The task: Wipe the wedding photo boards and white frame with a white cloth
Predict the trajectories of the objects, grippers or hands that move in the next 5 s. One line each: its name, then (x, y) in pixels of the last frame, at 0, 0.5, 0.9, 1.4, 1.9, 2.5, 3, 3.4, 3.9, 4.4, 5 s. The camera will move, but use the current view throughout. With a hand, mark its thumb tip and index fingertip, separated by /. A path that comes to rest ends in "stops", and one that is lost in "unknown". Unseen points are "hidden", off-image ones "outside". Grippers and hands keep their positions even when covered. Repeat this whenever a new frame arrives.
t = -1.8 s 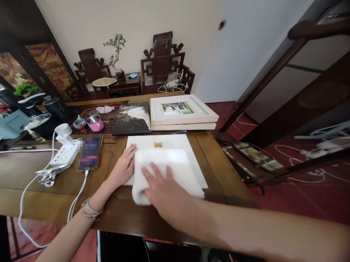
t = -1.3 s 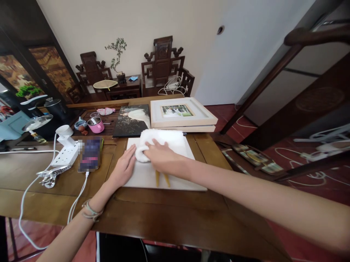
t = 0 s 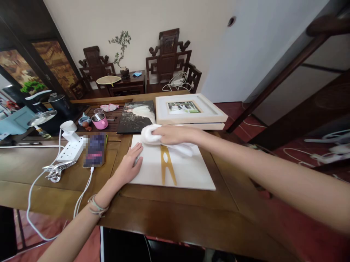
white fluffy cloth: (164, 138) (205, 163) (199, 147) (212, 175) (198, 138) (204, 158) (189, 173) (178, 146) (182, 180) (169, 151) (169, 144)
right hand: (163, 139)/(159, 144) (211, 185)/(190, 185) (199, 165)/(186, 164) (228, 195)/(209, 198) (191, 141)/(187, 145) (208, 172)/(194, 175) (186, 195)/(166, 187) (175, 160)/(162, 158) (177, 204)/(159, 196) (161, 169)/(149, 163) (161, 158)/(150, 154)

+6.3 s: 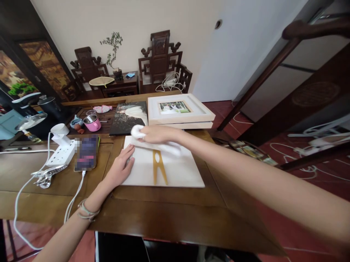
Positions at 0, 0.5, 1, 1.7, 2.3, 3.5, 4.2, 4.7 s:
white fluffy cloth: (153, 138) (195, 169) (186, 140) (190, 148) (201, 181) (164, 141) (159, 147) (167, 173)
left hand: (135, 158)/(137, 148) (135, 159)/(138, 148) (136, 159)/(138, 148) (136, 158)/(138, 148) (136, 158)/(139, 148) (135, 158)/(138, 148) (134, 158)/(139, 148) (129, 153)/(134, 145)
right hand: (142, 139)/(143, 142) (200, 182)/(188, 186) (186, 147)/(180, 150) (190, 154)/(188, 157) (219, 193)/(211, 199) (161, 152)/(152, 154) (154, 160)/(144, 161) (162, 193)/(152, 194)

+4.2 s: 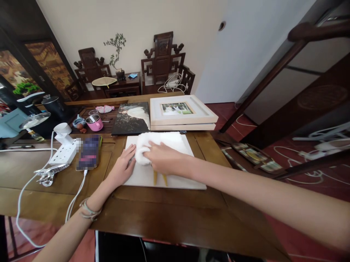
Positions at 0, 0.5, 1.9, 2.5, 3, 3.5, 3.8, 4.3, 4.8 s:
white fluffy cloth: (161, 148) (169, 174) (201, 158) (156, 150) (176, 191) (306, 146) (260, 170) (219, 131) (199, 168)
white wedding photo board: (161, 162) (161, 162) (161, 160) (169, 173) (170, 185) (199, 147) (180, 178) (142, 190) (122, 181)
left hand: (136, 159)/(141, 149) (131, 153)/(135, 145) (132, 157)/(128, 148) (121, 163)/(132, 149) (104, 170)/(120, 150) (136, 195)/(125, 165) (148, 208)/(151, 189) (121, 183)/(117, 188) (111, 193)/(104, 184)
right hand: (155, 160)/(146, 161) (164, 193)/(153, 195) (206, 167)/(200, 169) (157, 174)/(138, 166) (176, 234)/(151, 199) (226, 153)/(230, 135) (213, 138)/(211, 128) (222, 152)/(219, 154) (155, 143)/(157, 146)

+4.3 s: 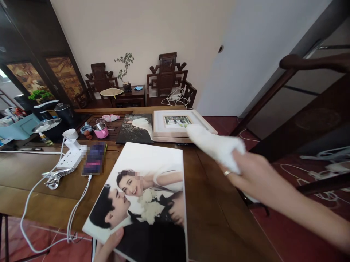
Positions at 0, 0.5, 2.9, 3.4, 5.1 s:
white fluffy cloth: (218, 147) (198, 180) (198, 180) (198, 180) (203, 176)
white wedding photo board: (143, 198) (125, 188) hidden (139, 130) (139, 130)
dark wedding photo board: (136, 129) (136, 129) (126, 122) (130, 123) hidden
left hand: (123, 190)/(120, 195) (114, 199)/(108, 190) unknown
right hand: (220, 166)/(218, 168) (158, 154)/(160, 157) (133, 124)/(133, 124) (132, 128)/(131, 124) (214, 197)/(198, 198)

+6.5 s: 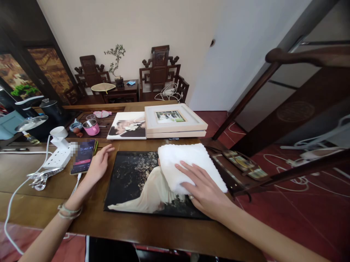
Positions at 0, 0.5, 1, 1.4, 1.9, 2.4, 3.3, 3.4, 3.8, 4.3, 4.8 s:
white fluffy cloth: (189, 168) (186, 167) (183, 160) (184, 161) (187, 149) (183, 157) (194, 189) (194, 192) (184, 153) (183, 173) (189, 187)
left hand: (111, 152)/(113, 146) (130, 166)/(122, 149) (136, 170)/(129, 152) (133, 169)/(130, 153) (134, 172)/(131, 154) (129, 165)/(130, 154) (129, 162)/(130, 151) stops
right hand: (196, 190)/(180, 188) (192, 189)/(180, 188) (188, 179)/(175, 177) (188, 179)/(176, 179) (196, 165)/(185, 170) (197, 178)/(175, 177) (205, 215)/(180, 210) (207, 218)/(181, 214) (197, 170)/(173, 167) (197, 195)/(171, 192) (200, 213)/(175, 208)

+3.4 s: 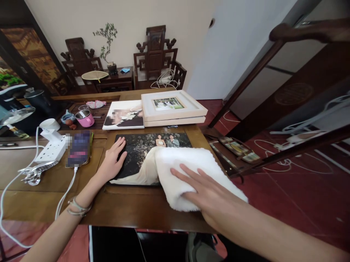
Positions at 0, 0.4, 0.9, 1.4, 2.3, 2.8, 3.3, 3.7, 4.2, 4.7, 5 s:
white fluffy cloth: (195, 177) (184, 139) (183, 159) (189, 172) (181, 172) (190, 165) (183, 137) (188, 164) (185, 156) (180, 134) (194, 173)
right hand: (208, 201)/(182, 199) (197, 156)/(173, 155) (198, 180)/(172, 179) (201, 196)/(175, 194) (198, 198)/(169, 195) (203, 189)/(175, 184) (195, 155)/(175, 154) (202, 185)/(174, 181) (197, 177)/(170, 174) (189, 150)/(169, 148) (204, 198)/(178, 192)

